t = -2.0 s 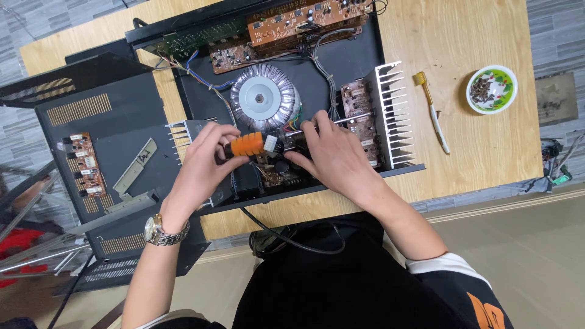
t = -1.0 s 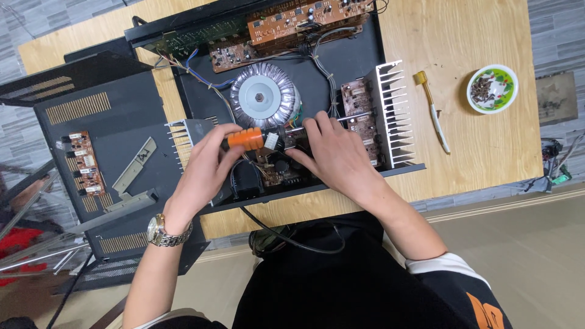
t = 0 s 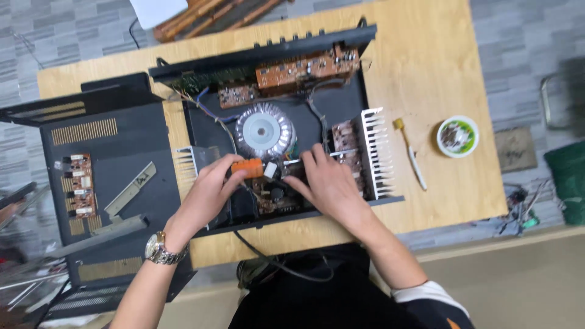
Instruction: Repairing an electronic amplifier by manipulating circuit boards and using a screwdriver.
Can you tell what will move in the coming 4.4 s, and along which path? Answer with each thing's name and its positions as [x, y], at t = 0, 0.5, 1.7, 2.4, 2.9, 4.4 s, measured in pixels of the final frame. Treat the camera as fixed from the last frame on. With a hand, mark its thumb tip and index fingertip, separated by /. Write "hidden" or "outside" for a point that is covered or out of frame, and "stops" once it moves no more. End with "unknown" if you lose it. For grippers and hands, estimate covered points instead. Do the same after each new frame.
left hand: [245, 174]/[247, 163] [241, 173]/[248, 174] [246, 182]/[242, 160] [243, 174]/[246, 167] [244, 176]/[246, 165] [245, 186]/[237, 167]
right hand: [287, 183]/[303, 162] [291, 178]/[305, 164] [307, 163]/[313, 164] [312, 167]/[315, 167] [308, 165]/[315, 165] [306, 164]/[310, 159]

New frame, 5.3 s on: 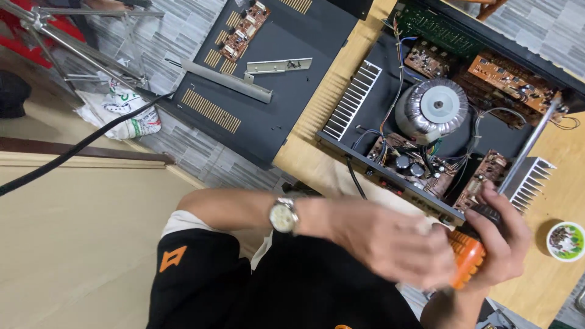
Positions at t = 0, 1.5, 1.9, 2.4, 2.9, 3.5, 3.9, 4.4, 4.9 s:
orange-handled screwdriver: [484, 218] [523, 290] [533, 284] [489, 280] [506, 264] [538, 282] [551, 296] [555, 295] [557, 278]
small screw: hidden hidden hidden hidden hidden [420, 171] [430, 181] [433, 178] [441, 176]
left hand: [435, 271]/[455, 268] [272, 124]/[276, 120] [301, 87]/[298, 85] [293, 72]/[308, 70] [293, 74]/[316, 68] [416, 166]/[421, 161] [425, 179]/[432, 174] [427, 177]/[434, 172] [435, 177]/[444, 176]
right hand: [467, 217]/[474, 211] outside/[535, 291] outside/[546, 285] [504, 279]/[471, 270] [544, 280]/[524, 266] outside/[553, 285] outside/[566, 299] outside/[569, 298] outside/[572, 279]

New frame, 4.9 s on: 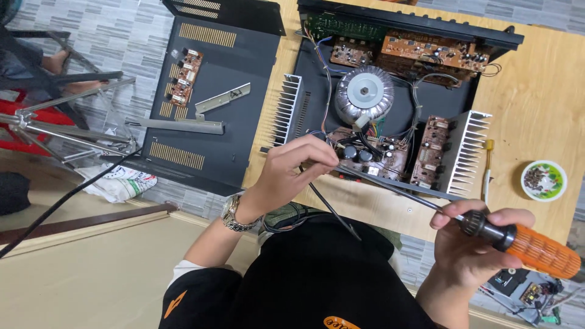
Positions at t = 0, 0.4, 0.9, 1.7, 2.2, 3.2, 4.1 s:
orange-handled screwdriver: [477, 225] [431, 207] [356, 107] [370, 97] stops
left hand: [332, 166]/[337, 163] [320, 150]/[323, 122] [319, 103]/[322, 87] [335, 84]/[337, 80] [336, 84]/[337, 82] stops
right hand: [515, 263]/[494, 222] [391, 239]/[419, 216] [342, 104]/[349, 94] [352, 107]/[362, 86] [353, 107]/[363, 86] [352, 108]/[361, 87] [356, 111]/[366, 91]

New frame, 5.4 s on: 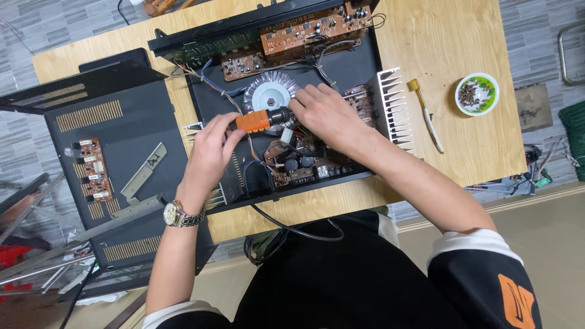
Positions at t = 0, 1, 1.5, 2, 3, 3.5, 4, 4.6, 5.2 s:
right hand: [303, 108]/[301, 110] [307, 110]/[302, 110] [305, 107]/[303, 109] [307, 106]/[303, 107] [309, 108]/[306, 109] [304, 109]/[306, 108] [361, 81]/[355, 62] [423, 57]/[370, 60] [423, 55]/[371, 65]

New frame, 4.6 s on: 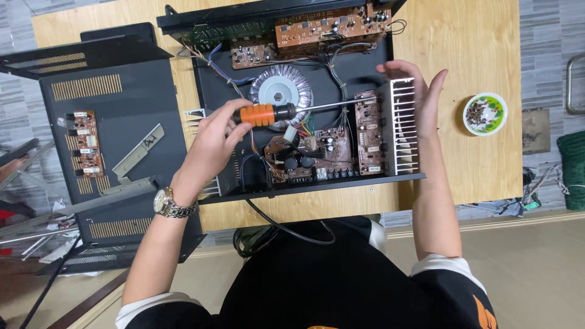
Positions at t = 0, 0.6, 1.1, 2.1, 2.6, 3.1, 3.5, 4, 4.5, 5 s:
left hand: [247, 125]/[252, 107] [253, 126]/[255, 105] [256, 126]/[252, 104] [250, 104]/[271, 98] [268, 98]/[279, 92] [285, 128]/[285, 92] [257, 105]/[285, 101] [282, 123]/[288, 104] [261, 134]/[264, 110] [258, 134]/[254, 108]
right hand: [443, 73]/[387, 68] [443, 70]/[387, 72] [443, 69]/[389, 76] [445, 70]/[393, 81] [446, 70]/[393, 82] [444, 70]/[394, 80] [415, 74]/[413, 59] [317, 113]/[317, 113] stops

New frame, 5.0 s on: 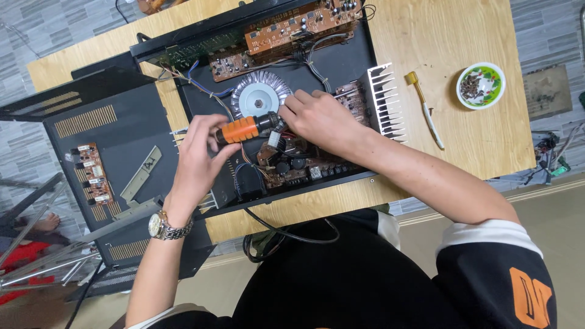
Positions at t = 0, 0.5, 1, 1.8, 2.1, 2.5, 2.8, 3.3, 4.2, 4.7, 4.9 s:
orange-handled screwdriver: [270, 122] [268, 120] [267, 120] [264, 126] [265, 128] [267, 152] [366, 106] [395, 127] [319, 221] [261, 235] [271, 206]
left hand: [237, 145]/[227, 121] [231, 142]/[223, 119] [238, 145]/[232, 125] [236, 145]/[231, 124] [237, 151]/[231, 128] [236, 200]/[205, 164] [291, 186]/[273, 164] [304, 194]/[299, 188] [301, 186]/[304, 179] [293, 189]/[294, 171] [238, 221]/[214, 194]
right hand: [292, 112]/[293, 115] [294, 114]/[292, 115] [298, 113]/[293, 111] [286, 117]/[285, 116] [285, 118]/[285, 117] [284, 137]/[284, 139] [336, 121]/[323, 133] [361, 146]/[364, 138] [309, 211]/[295, 201] [279, 221]/[275, 213] [290, 194]/[288, 192]

